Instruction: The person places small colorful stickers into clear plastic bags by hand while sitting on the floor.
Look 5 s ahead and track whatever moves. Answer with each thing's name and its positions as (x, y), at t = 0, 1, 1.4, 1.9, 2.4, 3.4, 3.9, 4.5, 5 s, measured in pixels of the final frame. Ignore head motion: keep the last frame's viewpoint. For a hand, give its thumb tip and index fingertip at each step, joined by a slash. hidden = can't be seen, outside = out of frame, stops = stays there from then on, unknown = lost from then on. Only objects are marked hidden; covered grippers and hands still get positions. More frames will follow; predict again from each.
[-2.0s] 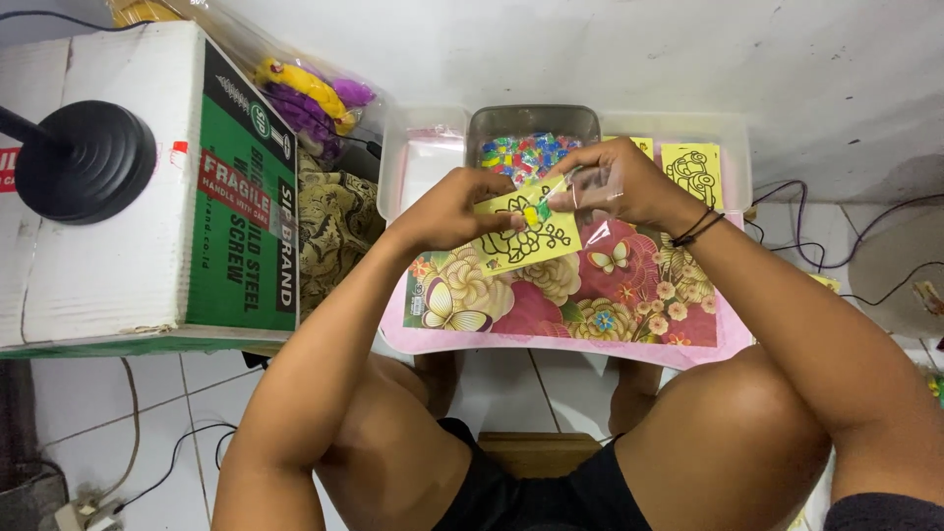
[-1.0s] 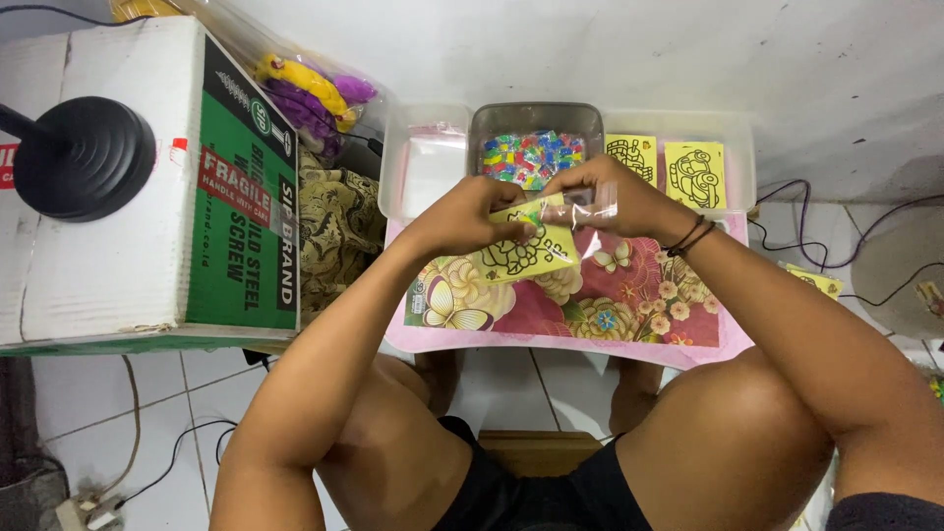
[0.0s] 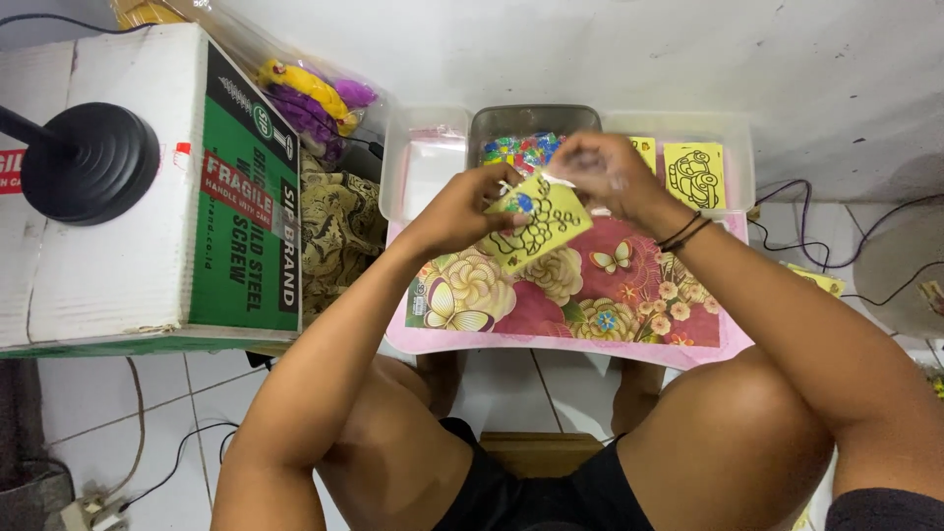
yellow picture card with colorful stickers: (534, 223) (542, 192) (543, 181) (540, 178) (557, 193) (848, 374) (769, 438) (728, 362) (722, 345)
clear plastic bag: (546, 211) (542, 189) (542, 176) (540, 175) (557, 193) (848, 374) (769, 438) (728, 362) (722, 345)
left hand: (524, 226)/(522, 197) (501, 150)/(504, 161) (500, 148)/(505, 166) (524, 176)/(510, 133) (521, 180)/(518, 174) (540, 224)/(528, 211) (505, 230)/(494, 221) (506, 237)/(498, 225) (507, 237)/(497, 229)
right hand: (552, 173)/(553, 156) (572, 163)/(593, 102) (571, 163)/(566, 143) (566, 163)/(566, 153) (585, 153)/(588, 149) (891, 384)/(900, 380) (797, 440)/(793, 436) (750, 357)/(751, 359) (744, 349)/(762, 337)

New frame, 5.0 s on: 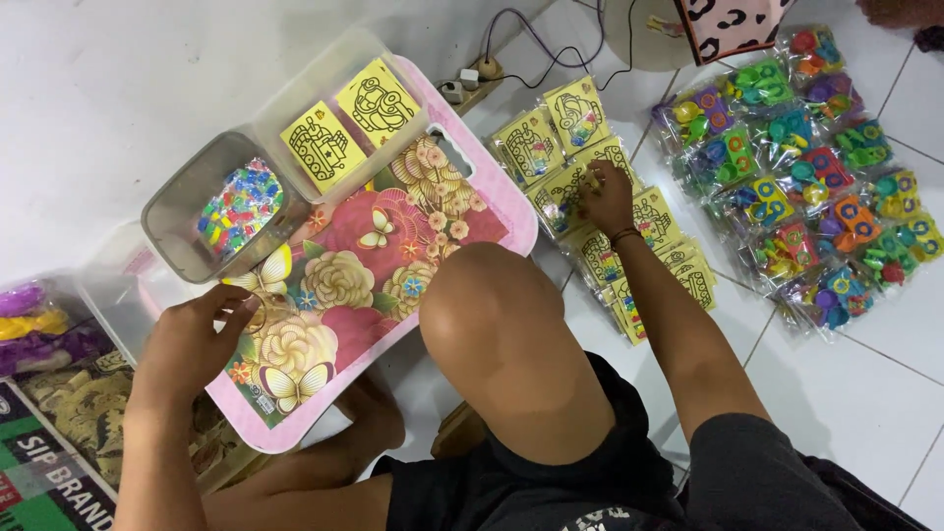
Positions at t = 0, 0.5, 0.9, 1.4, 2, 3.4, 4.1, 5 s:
clear plastic bag: hidden hidden hidden hidden (179, 281) (160, 244) (208, 239) (251, 234)
left hand: (248, 306)/(244, 299) (248, 306)/(244, 296) (260, 323)/(260, 313) (250, 340)/(251, 324) (247, 355)/(236, 352) (192, 241)/(216, 226) (165, 183)/(180, 179) (230, 257)/(238, 251)
right hand: (583, 187)/(589, 166) (579, 198)/(585, 170) (577, 173)/(579, 164) (328, 29)/(312, 16) (196, 272)/(185, 258) (158, 231)/(151, 221) (186, 235)/(195, 193) (228, 206)/(225, 194)

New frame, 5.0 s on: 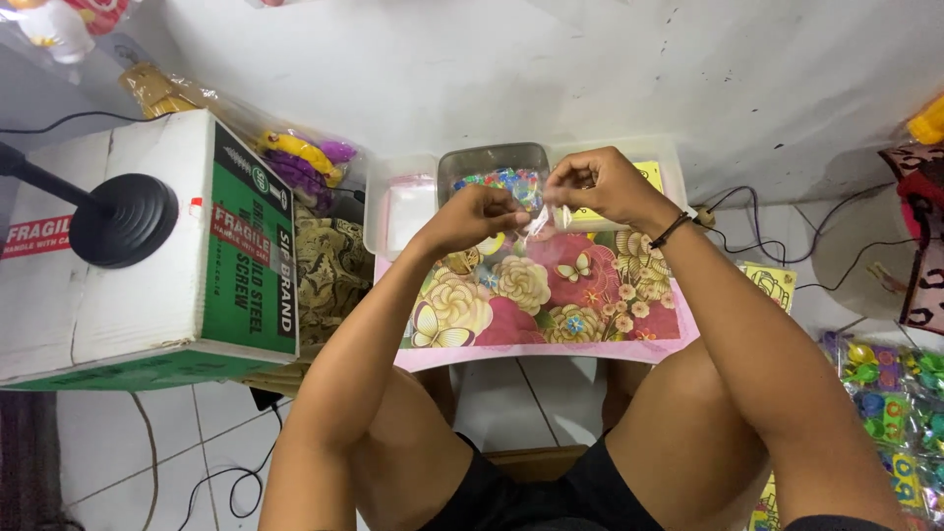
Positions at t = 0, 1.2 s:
left hand: (521, 223)/(521, 222) (527, 231)/(512, 239)

